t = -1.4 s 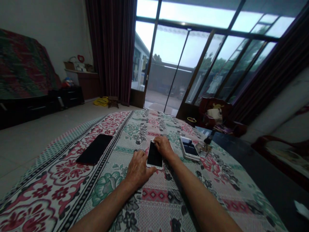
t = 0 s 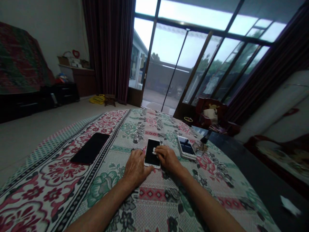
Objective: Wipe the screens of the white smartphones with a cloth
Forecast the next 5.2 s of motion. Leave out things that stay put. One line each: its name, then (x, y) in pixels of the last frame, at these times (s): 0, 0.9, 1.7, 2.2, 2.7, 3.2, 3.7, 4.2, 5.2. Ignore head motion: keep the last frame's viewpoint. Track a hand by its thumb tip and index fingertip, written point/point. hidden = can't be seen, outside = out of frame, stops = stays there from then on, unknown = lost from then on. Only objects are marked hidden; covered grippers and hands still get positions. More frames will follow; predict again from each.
small white cloth: (154, 151) (157, 150) (157, 158) (154, 153) (152, 155) (150, 159) (148, 159) (146, 160) (148, 146)
left hand: (152, 166)/(148, 159) (151, 165)/(148, 159) (151, 165)/(148, 159) (150, 165)/(148, 160) (146, 163)/(146, 161) stops
right hand: (158, 153)/(154, 153) (160, 152)/(156, 153) (160, 160)/(155, 161) (158, 154)/(156, 159) unknown

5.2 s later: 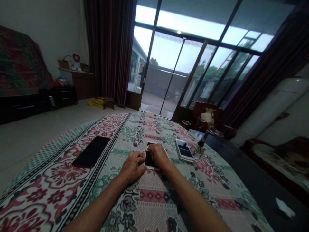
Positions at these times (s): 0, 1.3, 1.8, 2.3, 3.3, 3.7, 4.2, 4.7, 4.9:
small white cloth: (148, 149) (148, 145) (149, 148) (151, 144) (155, 145) (152, 146) (155, 144) stops
right hand: (151, 150)/(148, 153) (152, 147)/(149, 147) (153, 151)/(149, 152) (155, 147)/(150, 147) (159, 149)/(154, 149) (157, 148)/(152, 148) (158, 146)/(153, 145) stops

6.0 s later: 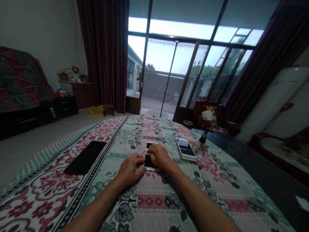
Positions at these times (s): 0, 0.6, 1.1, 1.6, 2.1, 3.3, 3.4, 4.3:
small white cloth: (148, 153) (149, 147) (152, 144) (154, 151) (155, 146) stops
right hand: (150, 153)/(146, 153) (153, 150)/(149, 150) (156, 146)/(150, 145) (159, 153)/(153, 152) (160, 149)/(154, 146) stops

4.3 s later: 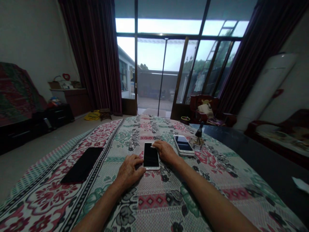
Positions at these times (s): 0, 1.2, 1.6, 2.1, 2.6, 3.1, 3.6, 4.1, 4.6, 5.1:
small white cloth: (153, 146) (151, 146) (151, 153) (147, 146) (144, 150) (144, 158) (147, 146) (149, 154) (150, 151) (151, 146)
right hand: (157, 148)/(151, 147) (157, 149)/(150, 149) (157, 156)/(151, 156) (150, 149)/(146, 150) (148, 151)/(143, 152) (149, 162)/(143, 161) (152, 150)/(147, 152) (155, 158)/(149, 158) (156, 155)/(150, 156) (157, 150)/(151, 151)

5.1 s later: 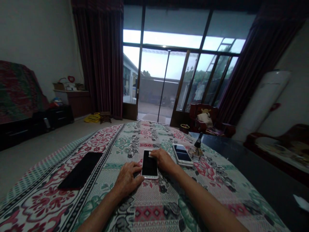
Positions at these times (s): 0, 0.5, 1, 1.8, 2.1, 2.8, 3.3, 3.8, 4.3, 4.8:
small white cloth: (151, 154) (153, 163) (153, 153) (153, 161) (153, 155) (153, 156) (153, 157) (152, 170) (152, 153) (148, 163)
right hand: (156, 158)/(150, 159) (159, 166)/(152, 167) (158, 156)/(152, 156) (159, 165)/(151, 164) (158, 159)/(151, 158) (157, 160)/(152, 161) (158, 161)/(151, 161) (157, 174)/(151, 176) (157, 157)/(152, 159) (153, 169)/(148, 170)

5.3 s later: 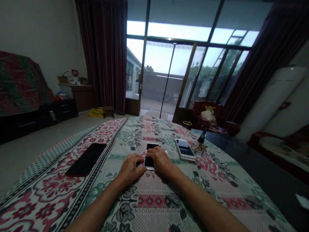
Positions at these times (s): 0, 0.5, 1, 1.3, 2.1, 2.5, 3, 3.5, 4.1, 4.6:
small white cloth: (146, 153) (146, 158) (146, 158) (148, 163) (155, 165) (151, 149) (148, 160) (148, 148) (150, 145) (151, 160)
right hand: (150, 158)/(146, 159) (152, 163)/(146, 164) (151, 163)/(146, 165) (155, 169)/(150, 172) (162, 171)/(155, 173) (157, 153)/(150, 154) (152, 167)/(149, 168) (153, 152)/(149, 153) (156, 149)/(151, 151) (156, 167)/(149, 165)

